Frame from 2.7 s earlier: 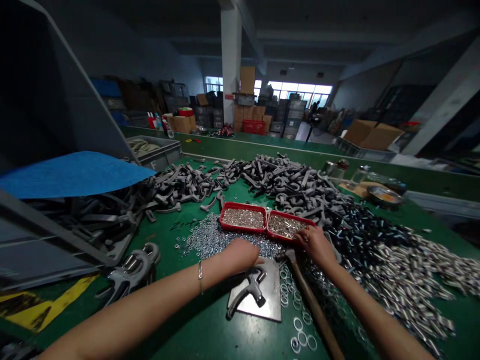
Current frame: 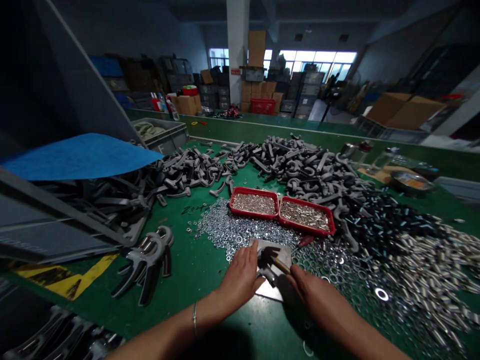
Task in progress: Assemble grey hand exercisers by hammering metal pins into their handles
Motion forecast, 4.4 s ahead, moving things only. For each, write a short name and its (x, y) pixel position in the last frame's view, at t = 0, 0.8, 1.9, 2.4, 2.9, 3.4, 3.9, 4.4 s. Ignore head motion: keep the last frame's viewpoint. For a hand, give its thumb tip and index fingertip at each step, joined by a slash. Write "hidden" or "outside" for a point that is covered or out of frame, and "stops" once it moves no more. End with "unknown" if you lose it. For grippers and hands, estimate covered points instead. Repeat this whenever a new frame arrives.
wooden-handled hammer: (283, 267) hidden (341, 300) stops
red-handled tool: (305, 241) (307, 240) (283, 248) (306, 230) (294, 240) (283, 248) stops
left hand: (260, 278)/(259, 244) (264, 283)/(262, 259) (265, 285)/(260, 261) (266, 281)/(261, 255) (246, 201)/(246, 204) (242, 202)/(246, 204) (248, 216)/(249, 214) (238, 255)/(236, 254)
right hand: (290, 279)/(293, 287) (301, 238)/(307, 248) (276, 251)/(279, 253) (296, 240)/(293, 238) (274, 227)/(275, 232) (270, 276)/(262, 268) (269, 207)/(269, 210) (271, 206)/(269, 207)

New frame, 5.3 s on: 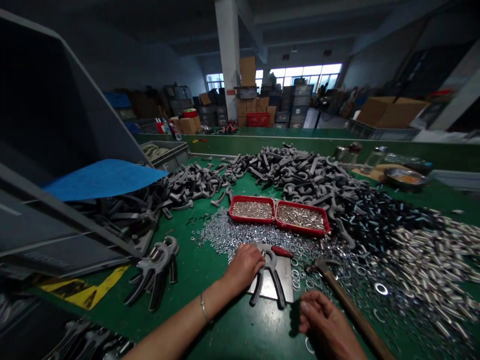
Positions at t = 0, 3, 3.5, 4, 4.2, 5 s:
wooden-handled hammer: (343, 299) hidden hidden (312, 285) (303, 270) (294, 282)
left hand: (264, 262)/(263, 264) (262, 244)/(264, 248) (262, 242)/(261, 248) (268, 252)/(268, 254) (259, 250)/(260, 245) (253, 259)/(254, 263)

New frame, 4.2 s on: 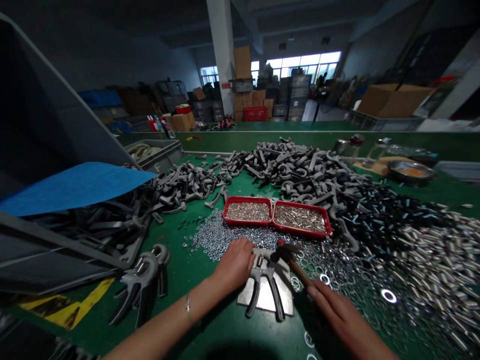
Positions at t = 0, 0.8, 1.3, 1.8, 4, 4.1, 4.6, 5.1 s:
grey hand exerciser: (263, 280) (263, 280) (256, 287) (110, 297) hidden hidden hidden hidden
wooden-handled hammer: (303, 278) (290, 292) hidden hidden (340, 323) stops
grey slotted exerciser handle: hidden hidden hidden hidden (203, 216) (213, 249) (212, 268) (246, 300)
metal coil spring: hidden hidden hidden hidden hidden hidden (304, 263) (274, 296)
left hand: (254, 258)/(255, 251) (249, 267)/(250, 271) (243, 277)/(240, 277) (99, 295)/(106, 284) (204, 223)/(206, 220) (206, 248)/(211, 244) (222, 266)/(222, 263) (266, 298)/(263, 292)
right hand: (310, 291)/(303, 297) (296, 297)/(300, 311) unknown

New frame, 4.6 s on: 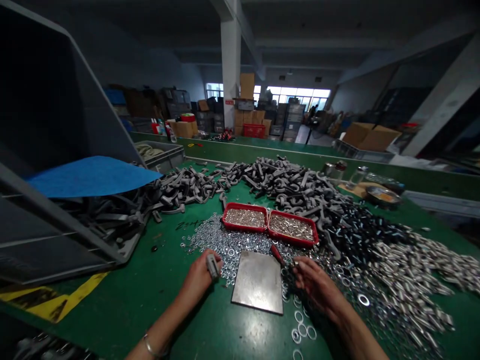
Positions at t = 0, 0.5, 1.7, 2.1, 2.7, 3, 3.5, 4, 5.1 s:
grey slotted exerciser handle: (212, 266) (244, 295) (252, 291) (259, 307) (248, 308) (255, 293) (256, 299) (258, 293) (263, 297)
metal coil spring: (295, 264) (271, 291) (279, 291) (275, 296) (248, 274) (255, 276) (250, 281) (252, 275) (253, 274)
black adjusting screw: hidden hidden (266, 303) (280, 323) (303, 354) (283, 309) (263, 299) (266, 295) (278, 300)
left hand: (222, 264)/(221, 262) (262, 292)/(258, 288) (248, 301)/(254, 278) (262, 318)/(263, 299) (253, 276)/(255, 286) (265, 284)/(263, 291) (259, 286)/(258, 283) (264, 280)/(263, 282) (263, 277)/(266, 288)
right hand: (299, 263)/(295, 262) (271, 286)/(270, 292) (279, 292)/(276, 286) (268, 297)/(267, 293) outside (291, 308)/(286, 299) (268, 295)/(264, 302) (273, 307)/(269, 284) (287, 309)/(282, 300)

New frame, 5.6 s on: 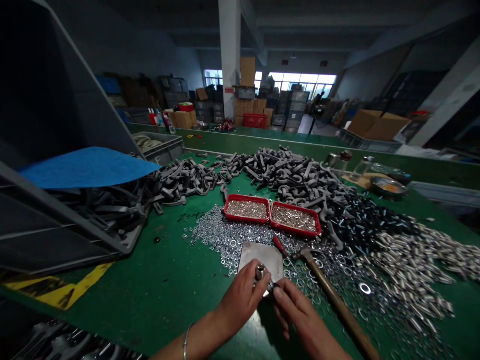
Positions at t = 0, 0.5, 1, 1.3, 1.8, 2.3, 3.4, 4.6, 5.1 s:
wooden-handled hammer: (332, 294) (332, 294) (332, 294) (332, 294) (326, 279) (323, 279) (300, 276) (295, 265) (308, 279)
grey slotted exerciser handle: (262, 282) (257, 289) (260, 283) (260, 283) (255, 259) (255, 259) (256, 264) (254, 265) (261, 273)
metal coil spring: (260, 271) (259, 279) (255, 267) (257, 272) (265, 254) (265, 254) (265, 254) (267, 256) (272, 258)
black adjusting screw: (272, 287) (270, 298) (268, 290) (272, 292) (258, 271) (258, 271) (257, 272) hidden hidden
left hand: (267, 274)/(268, 277) (268, 281)/(269, 285) (258, 268)/(263, 271) (261, 273)/(266, 277) (278, 238)/(277, 233) (284, 216)/(283, 214) (260, 249)/(257, 252) (259, 276)/(251, 242) (224, 191)/(224, 191)
right hand: (275, 286)/(272, 303) (274, 281)/(266, 319) (267, 296)/(271, 306) (268, 302)/(270, 308) (314, 294)/(306, 295) (328, 289)/(326, 286) (304, 286)/(301, 281) (293, 269)/(289, 254) unknown

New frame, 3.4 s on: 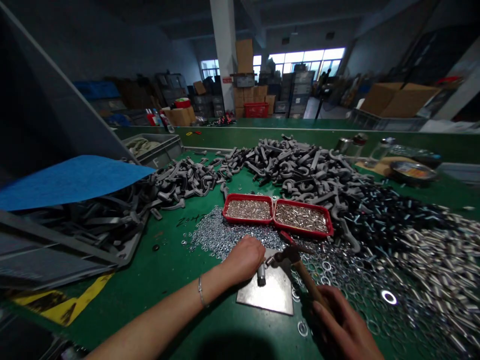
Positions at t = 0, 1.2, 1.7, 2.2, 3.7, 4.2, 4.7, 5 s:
wooden-handled hammer: (311, 286) (305, 270) (321, 287) (321, 287) (321, 287) (321, 287) (321, 287) hidden
grey slotted exerciser handle: (261, 271) (258, 274) (266, 282) (275, 291) (267, 335) (265, 288) stops
grey curved exerciser handle: hidden hidden hidden (211, 180) (275, 316) (255, 267) stops
metal coil spring: (270, 260) (272, 264) (278, 266) (284, 268) hidden (272, 264) stops
black adjusting screw: (262, 281) hidden hidden hidden hidden (279, 288) stops
left hand: (264, 256)/(261, 259) (263, 289)/(253, 250) (221, 193)/(222, 192) (218, 180)/(214, 177) outside/(271, 319) (277, 224)/(278, 228) (287, 212)/(288, 213) (283, 211)/(285, 209)
right hand: (316, 302)/(312, 294) (302, 282)/(297, 262) unknown

